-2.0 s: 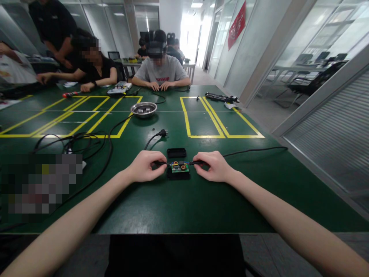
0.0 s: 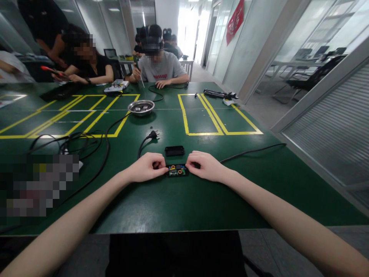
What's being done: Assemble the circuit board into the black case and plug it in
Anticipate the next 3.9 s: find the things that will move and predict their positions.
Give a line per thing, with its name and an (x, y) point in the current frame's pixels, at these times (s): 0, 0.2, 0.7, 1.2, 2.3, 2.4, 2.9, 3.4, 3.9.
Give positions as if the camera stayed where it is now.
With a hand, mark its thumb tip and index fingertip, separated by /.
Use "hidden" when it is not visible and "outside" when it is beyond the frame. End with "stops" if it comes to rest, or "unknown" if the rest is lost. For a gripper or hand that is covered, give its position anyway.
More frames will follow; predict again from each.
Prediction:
black case top half: (175, 151) (175, 151) (175, 151) (176, 158) (178, 160) (178, 160) (177, 167) (179, 169) (179, 170)
left hand: (169, 170)/(161, 173) (168, 170)/(160, 173) (165, 157)/(168, 153) (167, 161)/(166, 162) (169, 161)/(170, 156) (170, 158)/(170, 156) (171, 158)/(169, 160) (172, 175)/(171, 165) (171, 180)/(174, 168)
right hand: (188, 166)/(193, 171) (188, 166)/(193, 171) (187, 156)/(181, 148) (187, 160)/(183, 159) (187, 159)/(181, 155) (187, 159)/(182, 156) (188, 171)/(184, 166) (188, 178)/(183, 171) (187, 180)/(180, 171)

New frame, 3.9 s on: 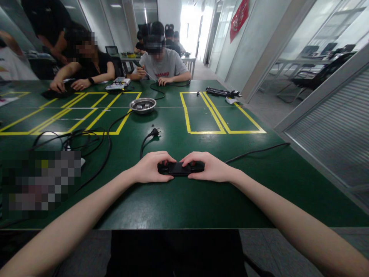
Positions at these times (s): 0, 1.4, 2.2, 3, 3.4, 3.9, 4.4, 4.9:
black case bottom half: (180, 174) (181, 170) (181, 170) (181, 170) (181, 170) (180, 170) (180, 167) (180, 166)
left hand: (172, 178)/(175, 166) (174, 177)/(177, 161) (172, 173)/(174, 166) (175, 172)/(176, 165) (179, 174)/(174, 168) (180, 177)/(177, 163) (180, 172)/(176, 162) (180, 171)/(174, 165)
right hand: (188, 178)/(182, 169) (189, 170)/(178, 163) (186, 170)/(179, 164) (186, 171)/(179, 165) (183, 175)/(181, 167) (184, 171)/(178, 162) (190, 167)/(178, 158) (183, 169)/(181, 162)

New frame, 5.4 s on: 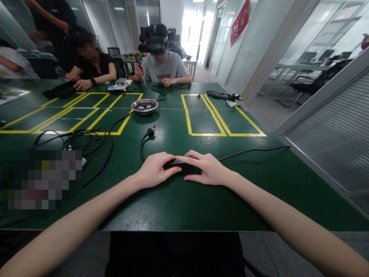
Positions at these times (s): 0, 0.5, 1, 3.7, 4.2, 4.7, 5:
green circuit board with power cords: hidden hidden hidden hidden (202, 151) (183, 178) (181, 176)
black case bottom half: (182, 168) (228, 127) (239, 130) hidden (198, 156) (187, 192) (187, 192)
black case top half: (182, 164) (228, 123) (239, 127) hidden (201, 148) (182, 171) (182, 162)
left hand: (180, 169)/(178, 165) (174, 161)/(178, 153) (175, 165)/(179, 158) (175, 167)/(179, 161) (178, 169)/(182, 158) (180, 182)/(177, 178) (178, 182)/(176, 174)
right hand: (184, 176)/(174, 159) (225, 130)/(227, 121) (234, 133)/(237, 126) unknown

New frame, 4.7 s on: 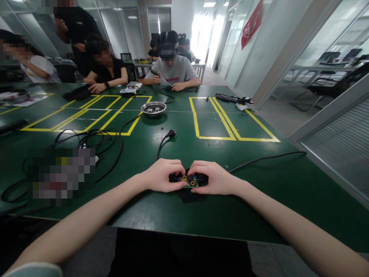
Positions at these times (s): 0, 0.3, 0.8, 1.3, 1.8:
green circuit board with power cords: (189, 181) (188, 178) (185, 171) stops
black case bottom half: (193, 196) (193, 196) (193, 192) (189, 183) (187, 183)
black case top half: (189, 173) (189, 164) (185, 160) stops
left hand: (186, 185)/(183, 180) (184, 184)/(183, 176) (182, 175)/(183, 168) (175, 174)/(179, 168) (176, 172)/(179, 168)
right hand: (192, 191)/(188, 179) (191, 190)/(184, 164) (190, 192)/(185, 166) (187, 179)/(189, 169) (185, 184)/(186, 167)

